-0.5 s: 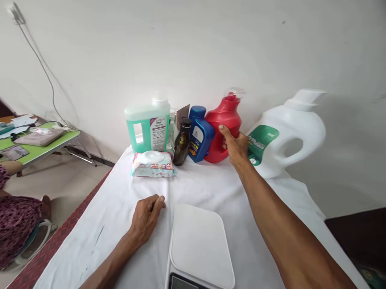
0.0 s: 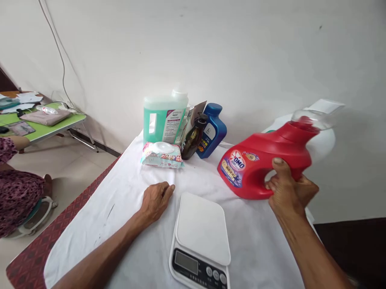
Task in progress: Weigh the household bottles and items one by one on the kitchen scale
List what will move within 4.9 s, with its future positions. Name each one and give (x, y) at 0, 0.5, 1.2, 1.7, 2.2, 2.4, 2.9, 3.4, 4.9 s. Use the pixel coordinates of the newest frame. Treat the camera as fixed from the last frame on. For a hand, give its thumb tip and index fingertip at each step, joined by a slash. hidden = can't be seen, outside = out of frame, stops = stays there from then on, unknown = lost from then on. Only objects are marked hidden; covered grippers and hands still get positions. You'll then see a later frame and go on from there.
red OMO detergent bottle: (268, 161) (352, 259) (255, 218) (254, 216) (253, 215) (253, 215) (253, 215) (243, 217) (295, 173)
right hand: (270, 157)/(283, 179) outside (289, 250)/outside unknown

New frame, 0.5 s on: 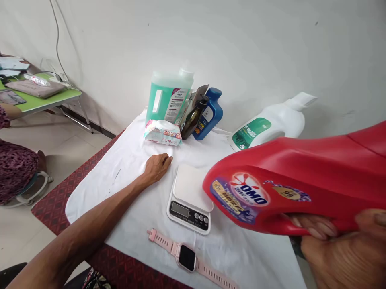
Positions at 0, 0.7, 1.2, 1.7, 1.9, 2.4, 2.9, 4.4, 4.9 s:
red OMO detergent bottle: (296, 183) (240, 166) (239, 168) (238, 169) (238, 169) (238, 169) (231, 169) (272, 141) (272, 141)
right hand: (321, 200)/(353, 234) (261, 176)/(269, 205) unknown

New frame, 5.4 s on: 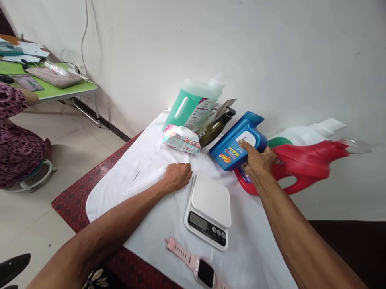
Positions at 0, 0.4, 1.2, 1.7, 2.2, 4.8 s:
blue motor oil bottle: (247, 146) (270, 176) (254, 188) (254, 188) (254, 188) (258, 133)
left hand: (190, 171)/(188, 174) (189, 172)/(187, 174) (188, 172)/(188, 173) (189, 172)/(188, 173) (189, 172)/(187, 173) (273, 133)/(255, 125)

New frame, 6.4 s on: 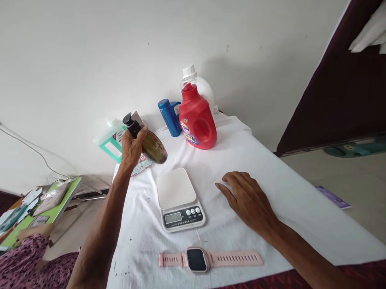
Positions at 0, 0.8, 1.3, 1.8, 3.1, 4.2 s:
dark olive pump bottle: (149, 143) (161, 177) (163, 172) (163, 172) (159, 160) (174, 127)
left hand: (145, 128)/(145, 131) (147, 166)/(155, 158) (148, 186)/(152, 189) (150, 187)/(154, 191) (173, 167)/(160, 162) (157, 154)/(145, 142)
right hand: (218, 183)/(221, 184) (223, 187)/(233, 202) (229, 189)/(222, 189) (205, 192)/(207, 198) (208, 190)/(208, 195) (207, 188)/(208, 194)

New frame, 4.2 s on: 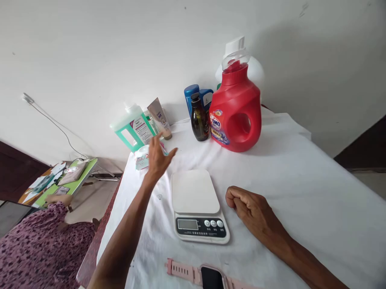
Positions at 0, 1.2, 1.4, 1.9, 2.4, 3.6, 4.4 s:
pack of wet wipes: (144, 158) (144, 166) (171, 178) (194, 190) (194, 187) (198, 183) (206, 147)
left hand: (176, 148)/(164, 133) (147, 169)/(144, 160) (171, 187)/(161, 173) (150, 169)/(156, 166) (160, 184)/(160, 189) (192, 199)/(180, 183) (201, 150)/(199, 135)

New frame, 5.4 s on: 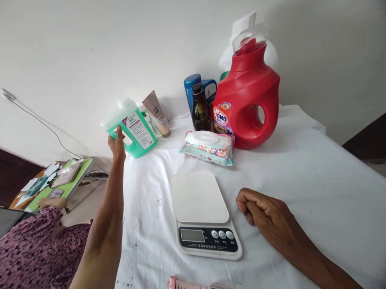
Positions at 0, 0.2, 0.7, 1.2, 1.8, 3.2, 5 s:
clear jug of green liquid: (130, 130) (130, 134) (102, 190) (116, 192) (180, 172) (169, 162) (286, 130)
left hand: (119, 126)/(117, 134) (124, 128)/(122, 140) (90, 188)/(81, 208) (55, 206)/(79, 208) (159, 193)/(143, 204) (165, 184)/(161, 187) (360, 90)/(282, 132)
right hand: (245, 203)/(249, 213) (245, 203)/(248, 213) (246, 209)/(246, 214) (247, 208)/(248, 215) (251, 204)/(249, 214) (246, 206)/(243, 212) (375, 171)/(354, 164)

